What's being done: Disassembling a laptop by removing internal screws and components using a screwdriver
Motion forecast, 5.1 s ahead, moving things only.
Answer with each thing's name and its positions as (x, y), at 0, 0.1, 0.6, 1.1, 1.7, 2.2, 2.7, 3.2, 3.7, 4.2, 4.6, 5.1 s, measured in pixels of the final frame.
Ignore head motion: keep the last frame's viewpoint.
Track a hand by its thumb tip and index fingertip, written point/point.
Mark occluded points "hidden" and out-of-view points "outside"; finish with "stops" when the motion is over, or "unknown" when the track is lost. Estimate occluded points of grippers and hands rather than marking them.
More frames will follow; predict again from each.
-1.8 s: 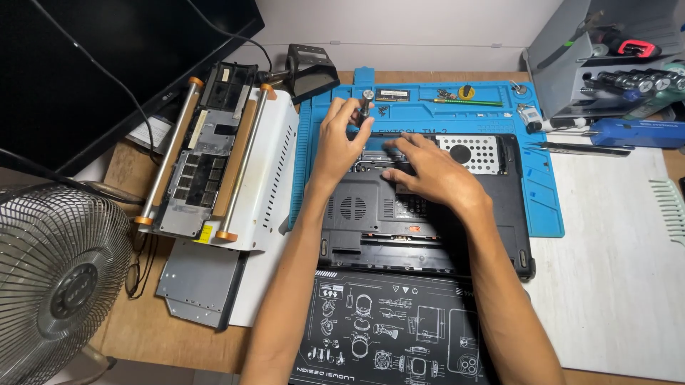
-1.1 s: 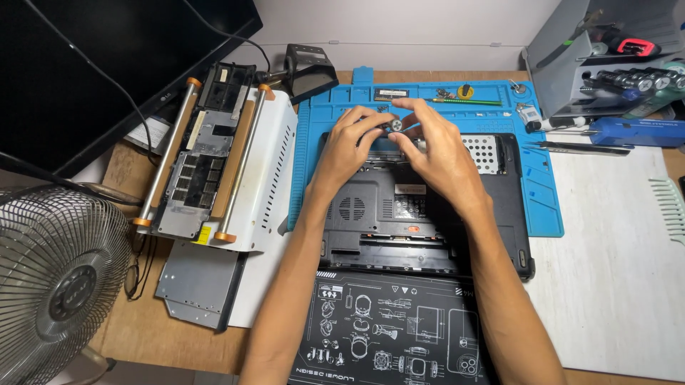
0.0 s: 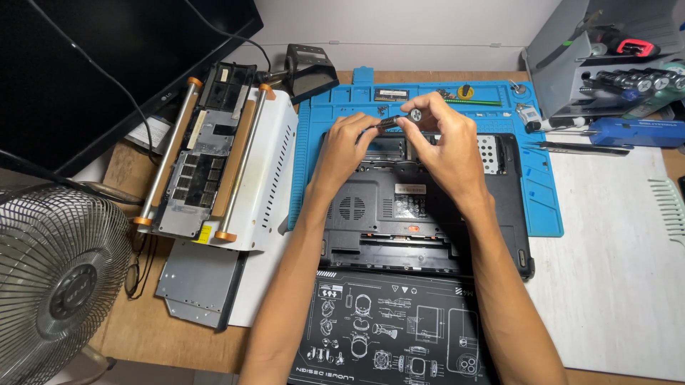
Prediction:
black precision screwdriver with silver cap: (396, 121) (396, 121) (399, 124) (402, 128) (405, 135) (439, 118) (442, 115) (438, 117) (436, 117) (432, 120) (425, 128) (423, 130)
left hand: (378, 129)/(386, 127) (378, 129)/(386, 127) (380, 129)/(389, 127) (382, 130)/(390, 127) (391, 139)/(395, 130) (382, 131)/(386, 119) (379, 114)/(382, 115) (378, 112)/(379, 113) (378, 113)/(379, 110) (379, 122)/(380, 119) (392, 131)/(397, 125) (390, 130)/(397, 125)
right hand: (400, 121)/(404, 110) (400, 123)/(403, 114) (397, 127)/(402, 119) (397, 135)/(401, 119) (401, 146)/(401, 134) (437, 123)/(437, 117) (440, 123)/(439, 115) (434, 125)/(435, 116) (433, 124)/(434, 117) (429, 126)/(429, 119) (422, 132)/(420, 122) (417, 135)/(416, 123)

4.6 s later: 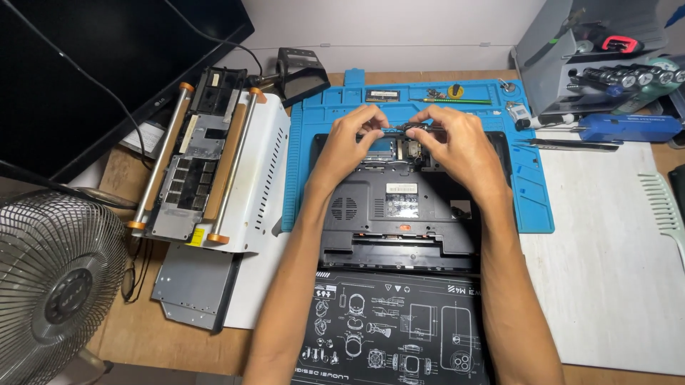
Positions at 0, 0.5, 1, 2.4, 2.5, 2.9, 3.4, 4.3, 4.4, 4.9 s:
black precision screwdriver with silver cap: (415, 127) (413, 130) (417, 131) (428, 105) (427, 105) (424, 107) (421, 109) (428, 108) (438, 108) (538, 94)
left hand: (384, 132)/(388, 125) (382, 130)/(387, 125) (386, 137)/(394, 128) (407, 139)/(409, 115) (407, 142)/(408, 114) (407, 138)/(407, 116) (406, 138)/(409, 118) (403, 135)/(406, 118) (399, 132)/(401, 117) (393, 126)/(394, 121)
right hand: (412, 132)/(410, 122) (408, 134)/(406, 123) (412, 141)/(413, 129) (422, 107)/(429, 90) (422, 109)/(427, 92) (414, 114)/(420, 97) (410, 118)/(416, 101) (420, 114)/(427, 100) (431, 109)/(439, 94) (532, 98)/(538, 90)

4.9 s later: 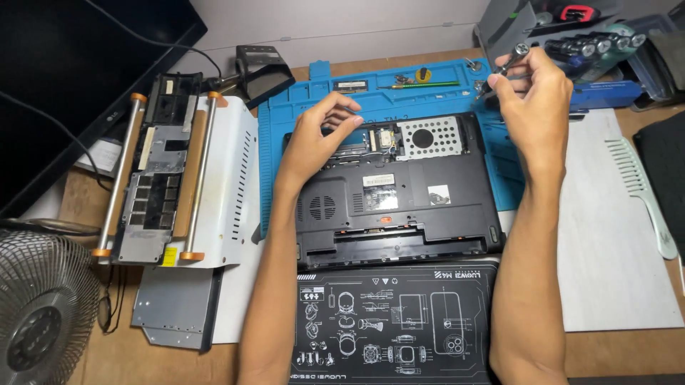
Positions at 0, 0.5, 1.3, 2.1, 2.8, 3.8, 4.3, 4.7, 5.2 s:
black precision screwdriver with silver cap: (501, 72) (494, 83) (504, 84) (495, 88) stops
left hand: (360, 119)/(360, 114) (360, 120)/(361, 116) (355, 117)/(354, 114) (335, 114)/(335, 113) (297, 111)/(303, 113) stops
right hand: (495, 77)/(500, 68) (489, 91)/(490, 82) (482, 87)/(505, 73) (479, 90)/(491, 79) (487, 99)/(491, 75) (483, 91)/(491, 76) (480, 88)/(496, 78) (481, 95)/(492, 77) (481, 93)/(489, 74)

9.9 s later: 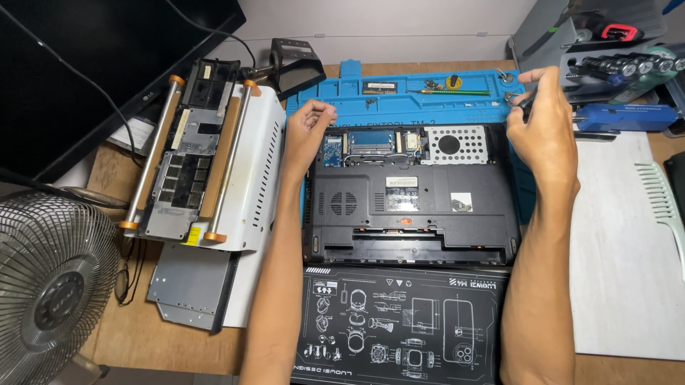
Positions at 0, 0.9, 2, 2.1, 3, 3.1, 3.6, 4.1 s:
left hand: (332, 110)/(335, 113) (333, 110)/(336, 113) (333, 110)/(336, 113) (333, 110)/(337, 113) (337, 109)/(339, 117) (345, 112)/(345, 118) (362, 104)/(355, 113) (361, 106)/(361, 113)

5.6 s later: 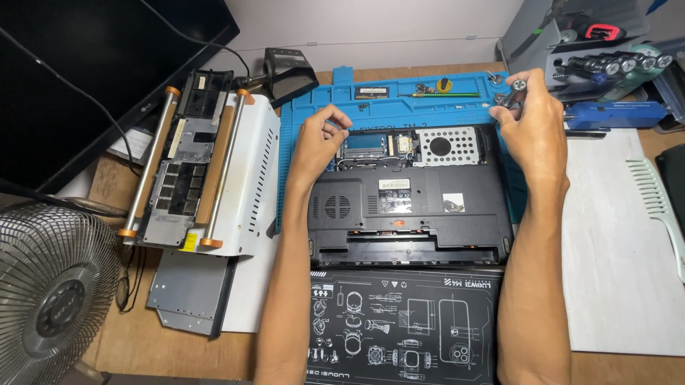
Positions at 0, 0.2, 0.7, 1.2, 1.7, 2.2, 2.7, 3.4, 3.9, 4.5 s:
black precision screwdriver with silver cap: (512, 98) (507, 96) (434, 105) (419, 111) (419, 112) (423, 113) (421, 118) (429, 117) stops
left hand: (346, 132)/(349, 129) (347, 130)/(351, 129) (369, 138)/(375, 128) (387, 138)/(391, 126) (384, 135)/(389, 125) (386, 137)/(389, 124) (386, 139)/(389, 123) (390, 146)/(393, 129) (392, 151)/(397, 133) (388, 154)/(392, 133)
right hand: (496, 111)/(511, 87) (492, 107)/(501, 100) (419, 115)/(430, 94) (405, 121)/(414, 100) (408, 118)/(415, 97) (412, 120)/(424, 95) (413, 130)/(421, 101) (412, 129)/(424, 115) (410, 134)/(422, 121) (408, 133)/(420, 120)

